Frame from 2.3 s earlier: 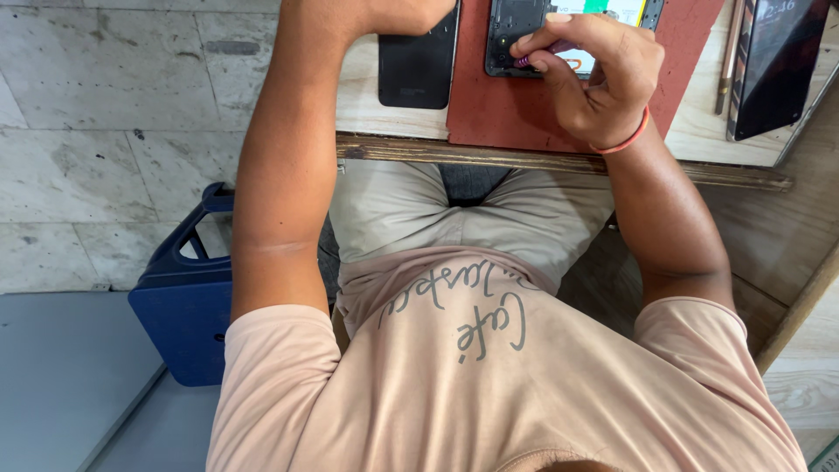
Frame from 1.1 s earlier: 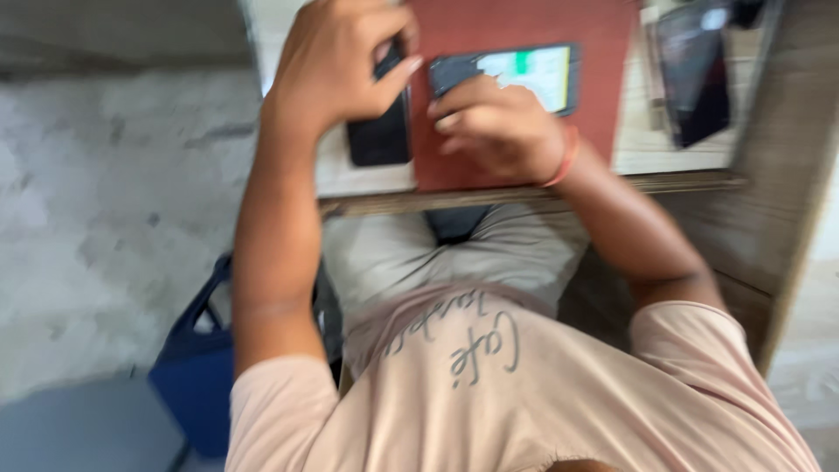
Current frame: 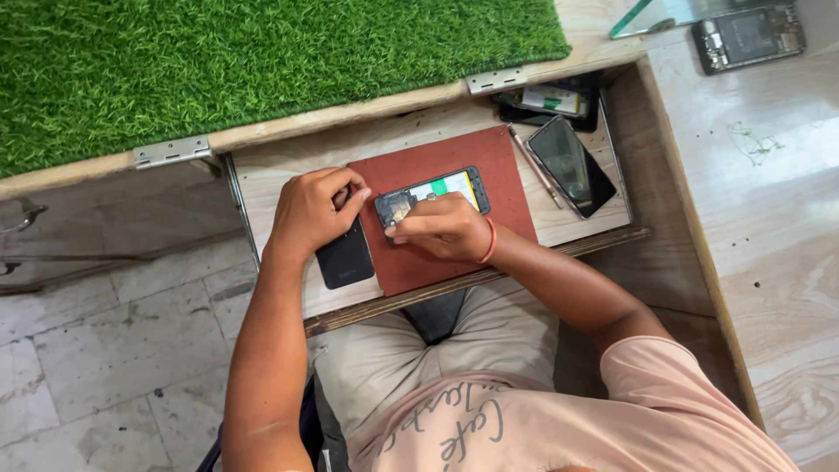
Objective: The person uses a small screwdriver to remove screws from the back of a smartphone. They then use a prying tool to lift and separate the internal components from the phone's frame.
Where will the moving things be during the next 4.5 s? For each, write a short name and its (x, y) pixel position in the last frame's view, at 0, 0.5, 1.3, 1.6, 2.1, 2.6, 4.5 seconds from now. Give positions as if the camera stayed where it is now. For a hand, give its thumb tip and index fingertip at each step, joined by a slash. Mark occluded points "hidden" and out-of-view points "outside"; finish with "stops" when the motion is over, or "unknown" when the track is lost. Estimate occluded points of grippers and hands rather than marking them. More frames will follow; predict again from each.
small purple screwdriver: hidden hidden hidden hidden (401, 216) (400, 214) (405, 195)
left hand: (366, 192)/(360, 190) (370, 192)/(364, 188) (373, 192)/(362, 189) (371, 203)/(370, 192) (381, 213)/(383, 202) (386, 217)/(387, 206) (363, 212)/(357, 205)
right hand: (400, 240)/(390, 231) (408, 233)/(397, 231) (409, 230)/(399, 225) (400, 227)/(395, 213) (406, 219)/(396, 204) (397, 220)/(393, 198) (399, 199)/(398, 170)

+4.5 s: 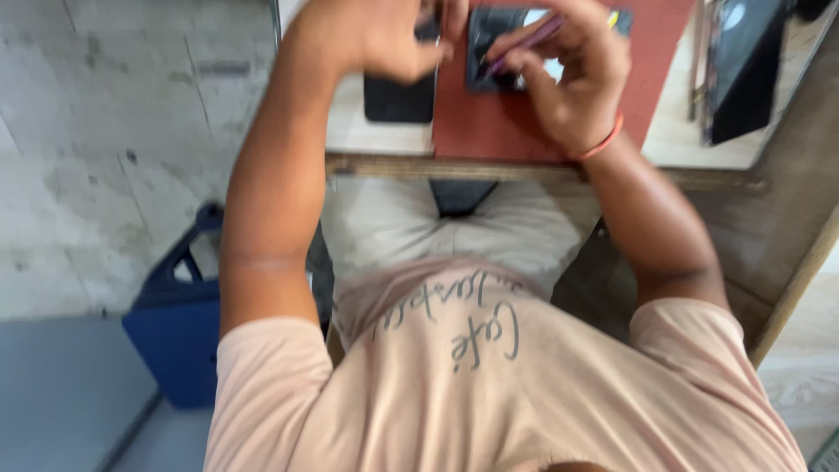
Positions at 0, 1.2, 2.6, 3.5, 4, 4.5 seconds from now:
small purple screwdriver: (527, 43) (554, 6) (529, 30) (499, 78) stops
left hand: (448, 49)/(441, 34) (443, 85)/(459, 75) (456, 68)/(455, 59) (462, 71)/(460, 23) (461, 69)/(439, 26) unknown
right hand: (512, 46)/outside outside/(558, 2) (550, 4)/(548, 5) (509, 65)/(525, 74) (491, 77)/(527, 99) (499, 64)/(531, 77)

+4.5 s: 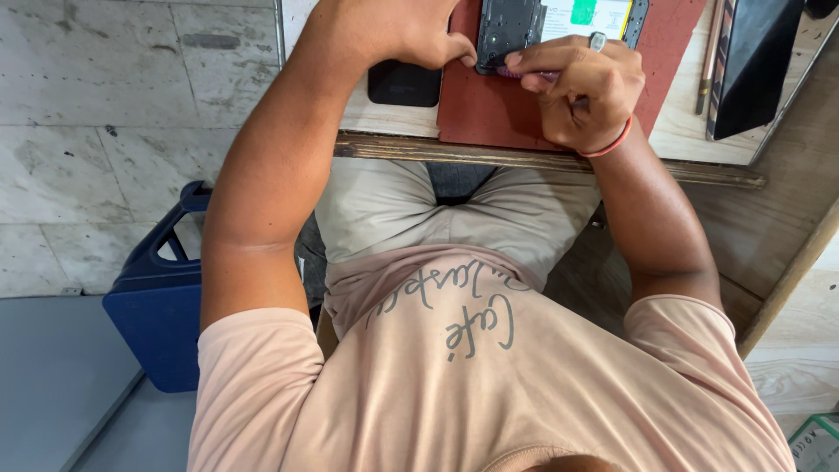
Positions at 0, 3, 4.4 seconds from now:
small purple screwdriver: (524, 75) (578, 44) (570, 11)
right hand: (522, 59)/(558, 77) (574, 36)/(607, 11) outside

